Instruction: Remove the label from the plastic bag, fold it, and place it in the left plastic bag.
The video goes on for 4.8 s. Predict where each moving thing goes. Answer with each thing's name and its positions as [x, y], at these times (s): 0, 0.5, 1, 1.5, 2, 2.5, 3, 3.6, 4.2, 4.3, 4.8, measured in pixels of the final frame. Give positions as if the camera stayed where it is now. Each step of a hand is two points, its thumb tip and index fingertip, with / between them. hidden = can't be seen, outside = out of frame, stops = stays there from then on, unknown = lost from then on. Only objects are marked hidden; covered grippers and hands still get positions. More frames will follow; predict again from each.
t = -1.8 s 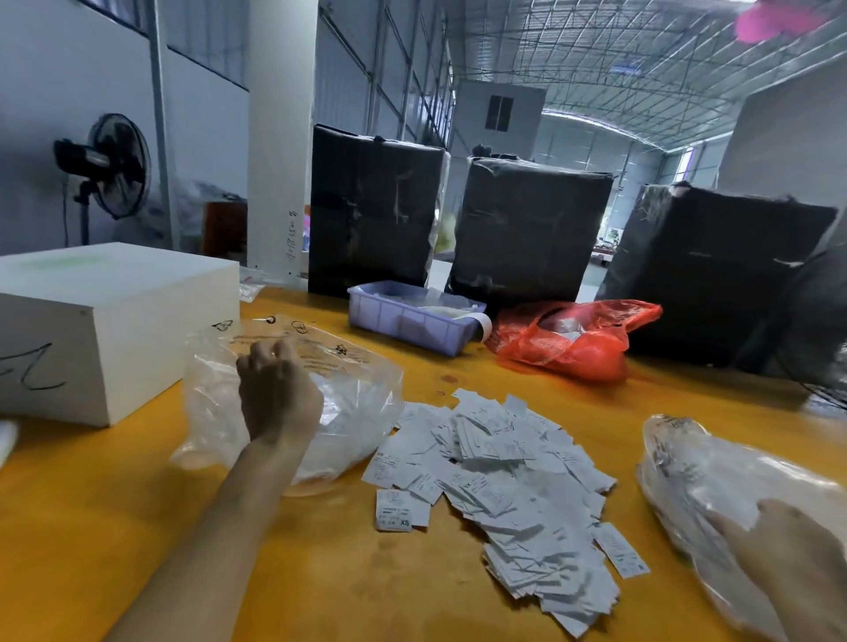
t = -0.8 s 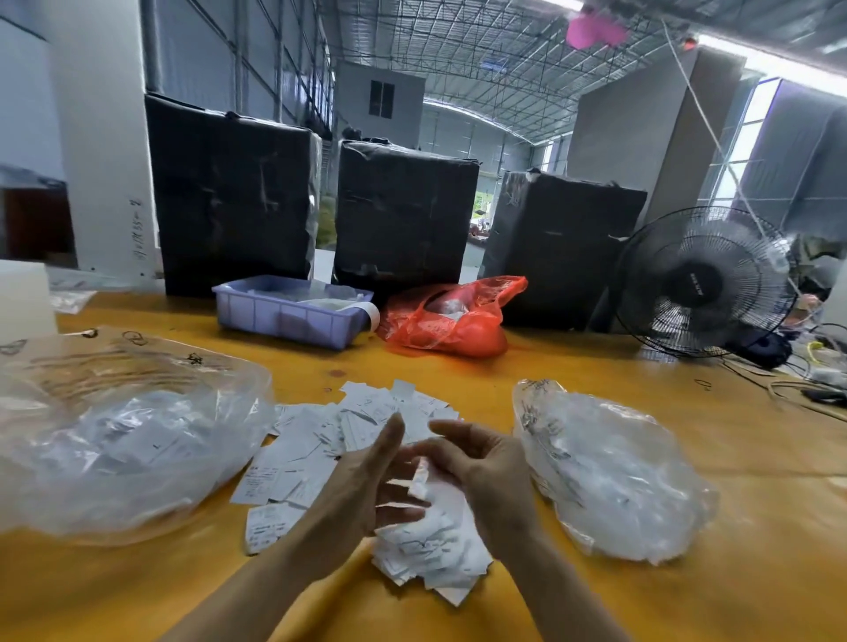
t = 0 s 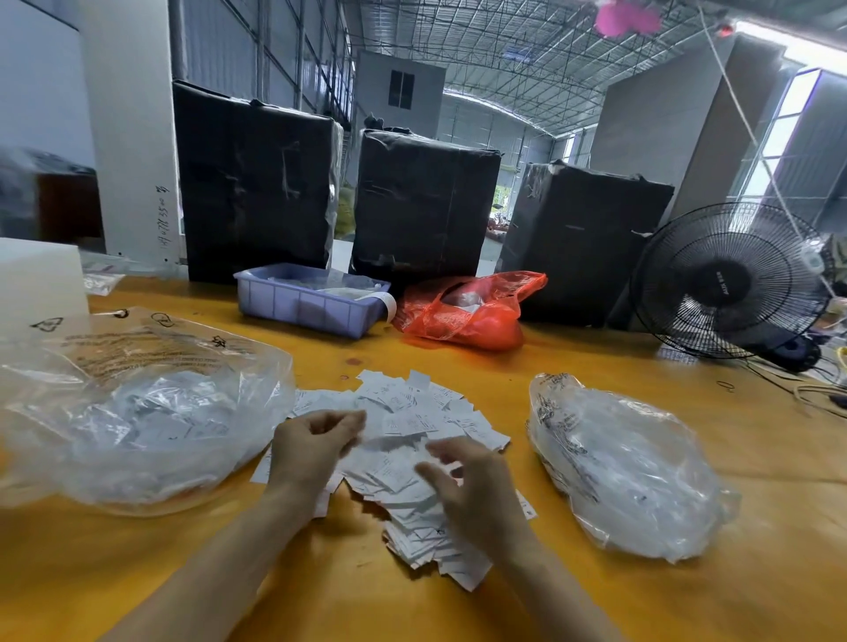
white printed label: hidden hidden [430, 458] [454, 427] [454, 429] [434, 449] [451, 490] [472, 419] [444, 429] [449, 431] [471, 419]
left hand: [362, 416]/[361, 420] [357, 418]/[353, 422] [364, 425]/[364, 424] [421, 473]/[415, 451] [420, 457]/[412, 437] [408, 448]/[387, 416] [439, 525]/[452, 437] [429, 447]/[425, 452] [425, 446]/[422, 445] [429, 455]/[422, 444] [430, 445]/[431, 446]
right hand: [414, 464]/[423, 441] [376, 496]/[406, 505] [416, 483]/[442, 489] [445, 436]/[449, 436] [443, 434]/[439, 423] [427, 451]/[420, 448] [445, 494]/[448, 494] [459, 426]/[462, 417] [431, 435]/[432, 433] [438, 436]/[434, 435] [456, 421]/[458, 424]

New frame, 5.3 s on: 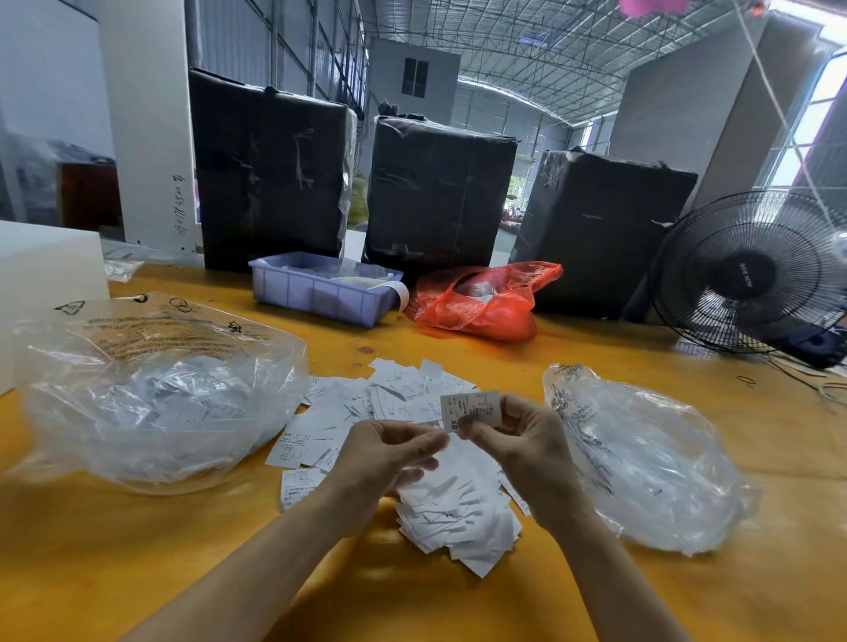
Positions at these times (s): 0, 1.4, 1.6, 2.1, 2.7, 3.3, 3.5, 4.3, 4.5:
white printed label: [470, 412] [464, 418] [461, 422] [450, 444] [468, 416] [462, 424] [457, 427] [441, 445] [422, 456]
left hand: [449, 440]/[449, 442] [446, 438]/[445, 440] [444, 438]/[443, 438] [437, 427]/[441, 441] [440, 436]/[444, 448] [440, 431]/[445, 444] [439, 434]/[443, 445] [442, 428]/[450, 444] [434, 419]/[441, 436]
right hand: [456, 425]/[460, 404] [451, 426]/[453, 412] [450, 431]/[448, 417] [471, 442]/[459, 454] [473, 414]/[462, 413] [464, 420]/[463, 426] [462, 424]/[461, 431] [449, 428]/[442, 401] [417, 449]/[416, 408]

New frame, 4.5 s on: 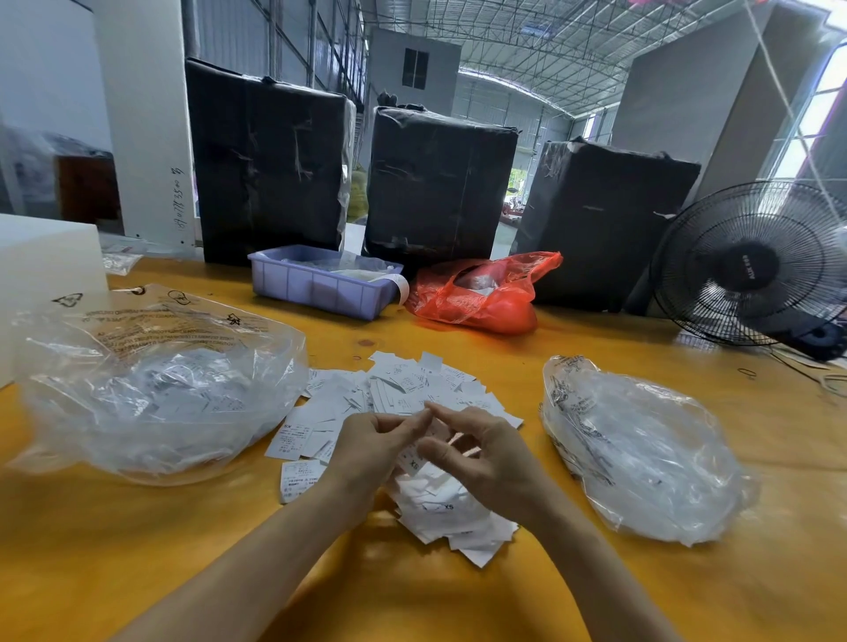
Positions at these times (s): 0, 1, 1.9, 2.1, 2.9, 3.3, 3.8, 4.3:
white printed label: [421, 447] [430, 438] [172, 367] [174, 368] [186, 371] stops
left hand: [433, 410]/[440, 428] [433, 393]/[447, 423] [139, 383]/[140, 381] [153, 360]/[143, 346] [445, 445]/[449, 440] [449, 447]/[441, 434] [394, 409]/[379, 414] [382, 419]/[376, 433]
right hand: [416, 441]/[415, 400] [449, 419]/[448, 418] [622, 480]/[633, 487] [627, 451]/[624, 468] [595, 384]/[599, 395] [434, 418]/[436, 446] [425, 453]/[433, 461] [503, 419]/[509, 404]

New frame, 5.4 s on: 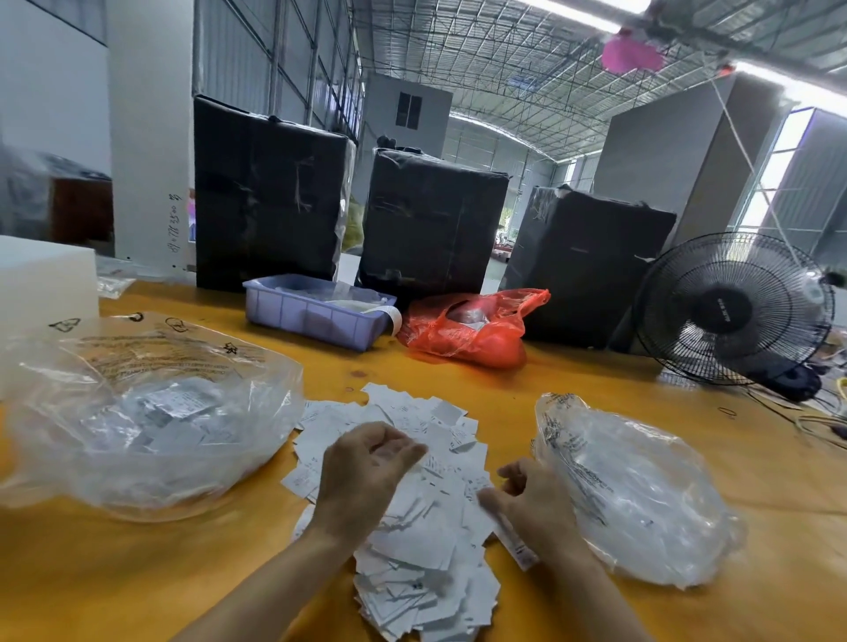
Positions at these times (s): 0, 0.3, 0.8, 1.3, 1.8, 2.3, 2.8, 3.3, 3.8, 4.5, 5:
white printed label: [479, 486] [485, 483] [467, 456] [458, 445] [459, 486] [480, 473] [463, 459] [469, 453] [453, 469] [466, 487] [462, 502]
left hand: [427, 447]/[413, 449] [441, 467]/[425, 466] [436, 482]/[421, 460] [452, 489]/[434, 463] [424, 445]/[410, 426] [454, 492]/[432, 432] [466, 500]/[453, 487] [439, 492]/[430, 471] [442, 496]/[429, 469] [447, 482]/[440, 469] [436, 479]/[429, 465]
right hand: [475, 491]/[495, 473] [478, 492]/[492, 475] [479, 454]/[473, 445] [455, 445]/[452, 466] [436, 465]/[433, 482] [463, 444]/[461, 464] [427, 469]/[445, 489] [464, 449]/[461, 453] [454, 468]/[449, 472] [459, 477]/[459, 461] [450, 485]/[448, 483]

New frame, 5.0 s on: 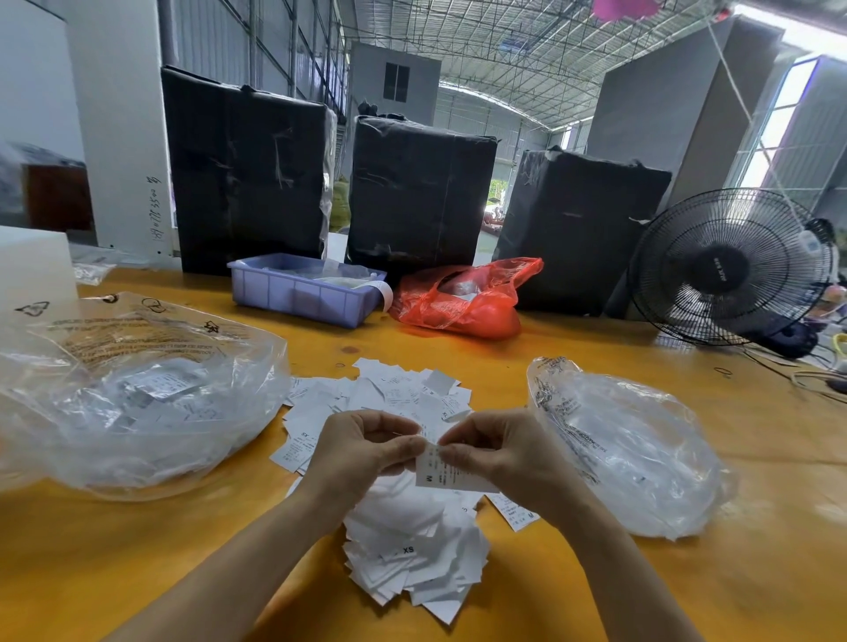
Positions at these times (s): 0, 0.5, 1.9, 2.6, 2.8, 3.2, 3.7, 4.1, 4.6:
white printed label: [451, 467] [430, 455] [425, 444] [411, 442] [416, 445] [411, 459] [153, 370] hidden hidden
left hand: [425, 446]/[417, 433] [426, 432]/[421, 420] [422, 411]/[429, 427] [416, 400]/[426, 415] [423, 402]/[427, 415] [417, 440]/[411, 445] [115, 367]/[127, 383] [237, 358]/[235, 324] [400, 484]/[422, 463]
right hand: [438, 451]/[436, 449] [436, 429]/[450, 411] [448, 417]/[451, 421] [436, 427]/[438, 435] [431, 430]/[432, 415] [439, 425]/[429, 423] [565, 398]/[556, 386] [595, 449]/[616, 468] [627, 451]/[619, 446]

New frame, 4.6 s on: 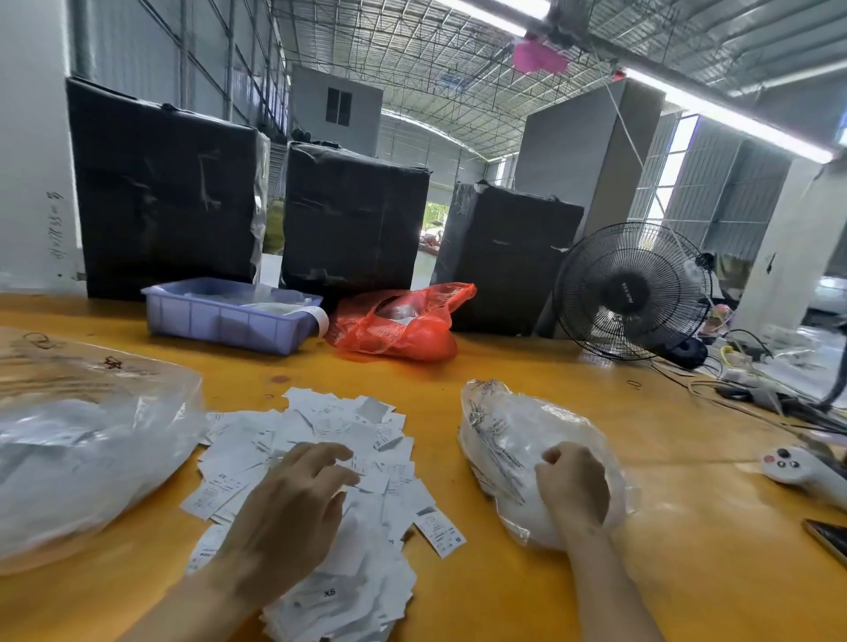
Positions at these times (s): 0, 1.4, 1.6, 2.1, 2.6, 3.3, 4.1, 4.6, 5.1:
white printed label: hidden hidden hidden hidden hidden hidden [358, 519] [375, 470] [402, 438]
left hand: [326, 521]/[348, 496] [346, 461]/[353, 463] [332, 447]/[333, 457] [368, 469]/[346, 445] [356, 486]/[345, 461] [338, 446]/[339, 452] [315, 438]/[315, 442] [318, 439]/[318, 443] [325, 442]/[325, 446]
right hand: [548, 466]/[541, 462] [356, 439]/[353, 494] [362, 431]/[337, 480] [377, 452]/[373, 452] [349, 466]/[345, 476] [348, 459]/[356, 467] [375, 544]/[370, 534] [390, 477]/[397, 493] [388, 467]/[402, 463]

